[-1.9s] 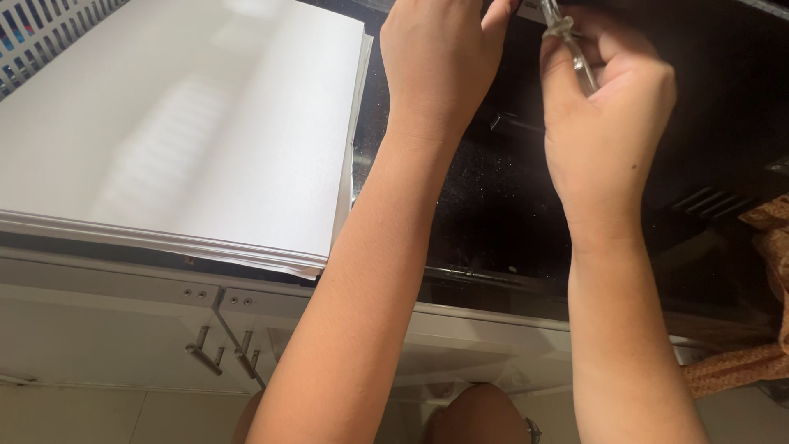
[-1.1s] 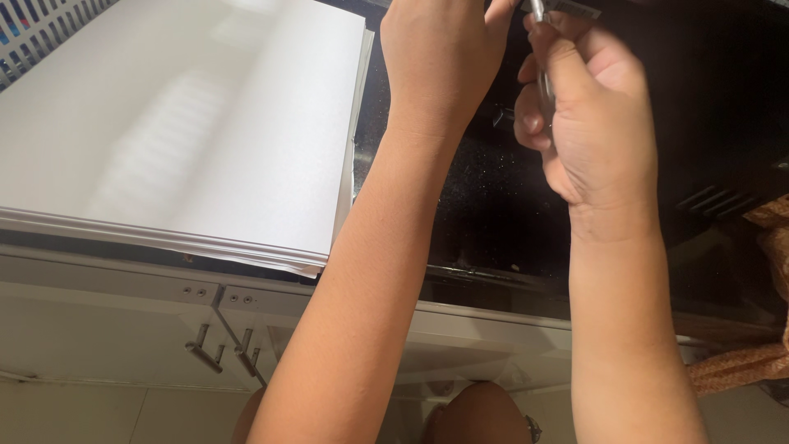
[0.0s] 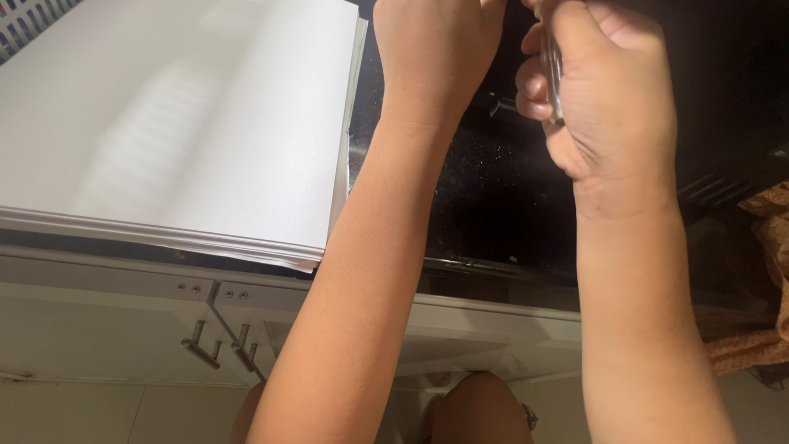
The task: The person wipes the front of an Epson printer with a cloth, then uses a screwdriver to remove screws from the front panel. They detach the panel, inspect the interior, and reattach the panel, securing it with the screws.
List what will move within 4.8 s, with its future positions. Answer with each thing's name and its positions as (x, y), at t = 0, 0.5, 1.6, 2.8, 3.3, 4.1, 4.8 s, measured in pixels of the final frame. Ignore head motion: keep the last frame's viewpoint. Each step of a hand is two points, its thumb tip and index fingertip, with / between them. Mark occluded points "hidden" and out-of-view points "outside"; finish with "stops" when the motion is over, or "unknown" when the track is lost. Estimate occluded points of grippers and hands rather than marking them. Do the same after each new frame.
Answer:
clear-handled screwdriver: (551, 59) (551, 55) (550, 57) (554, 48) (546, 42) (553, 111) (529, 170)
left hand: outside/(479, 1) outside/(477, 2) outside outside outside outside outside
right hand: outside/(534, 21) outside outside/(517, 9) outside outside (560, 84)/(529, 87) (537, 176)/(546, 147)

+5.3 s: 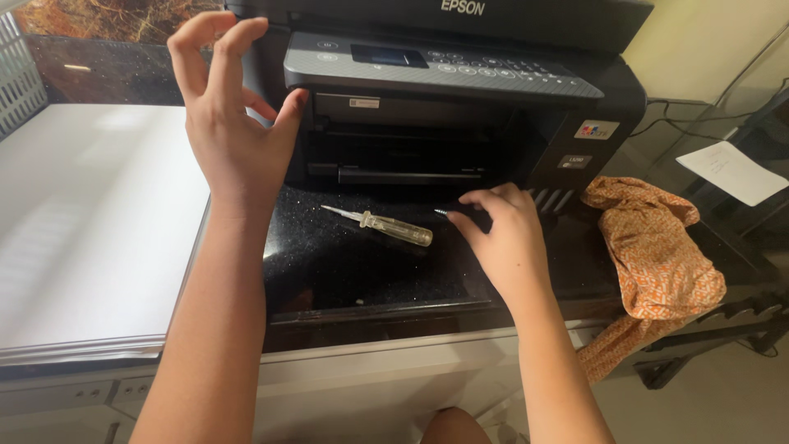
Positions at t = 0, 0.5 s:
long silver screw: (448, 213) (442, 188)
left hand: (302, 99)/(266, 37) (296, 96)/(244, 35)
right hand: (455, 216)/(464, 203) (447, 191)/(451, 181)

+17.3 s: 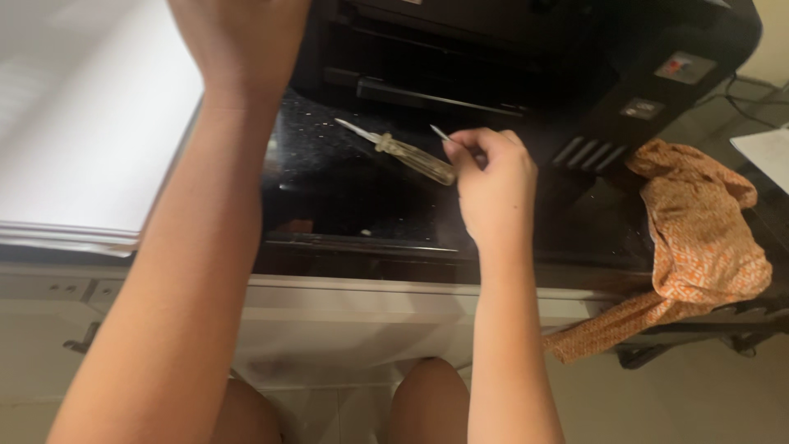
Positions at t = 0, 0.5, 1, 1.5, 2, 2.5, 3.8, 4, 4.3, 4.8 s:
clear-handled screwdriver: (402, 152) (402, 152) (425, 131) (468, 125) (479, 141) (432, 154) (426, 158) stops
right hand: (450, 145)/(453, 140) (423, 154)/(437, 144) (431, 149)/(446, 141) (491, 137)/(476, 146) (498, 147)/(491, 150) (448, 150)/(463, 140) (500, 52)/(531, 4) (505, 40)/(527, 10) (513, 41)/(528, 8) (509, 36)/(524, 10)

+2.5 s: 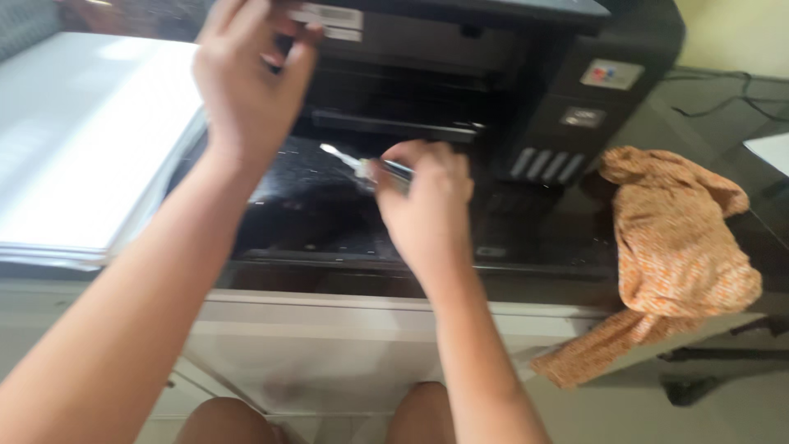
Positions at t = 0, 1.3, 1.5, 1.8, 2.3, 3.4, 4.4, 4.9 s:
left hand: (308, 43)/(301, 22) (304, 60)/(261, 6) (305, 58)/(265, 10) (303, 57)/(262, 14) (298, 55)/(264, 19) (291, 51)/(254, 62) (282, 41)/(254, 65) (275, 42)/(269, 47)
right hand: (381, 167)/(394, 157) (432, 72)/(454, 26) (435, 61)/(452, 31) (444, 61)/(453, 30) (438, 57)/(448, 32) (445, 57)/(453, 30) (447, 60)/(449, 31) (443, 65)/(444, 42)

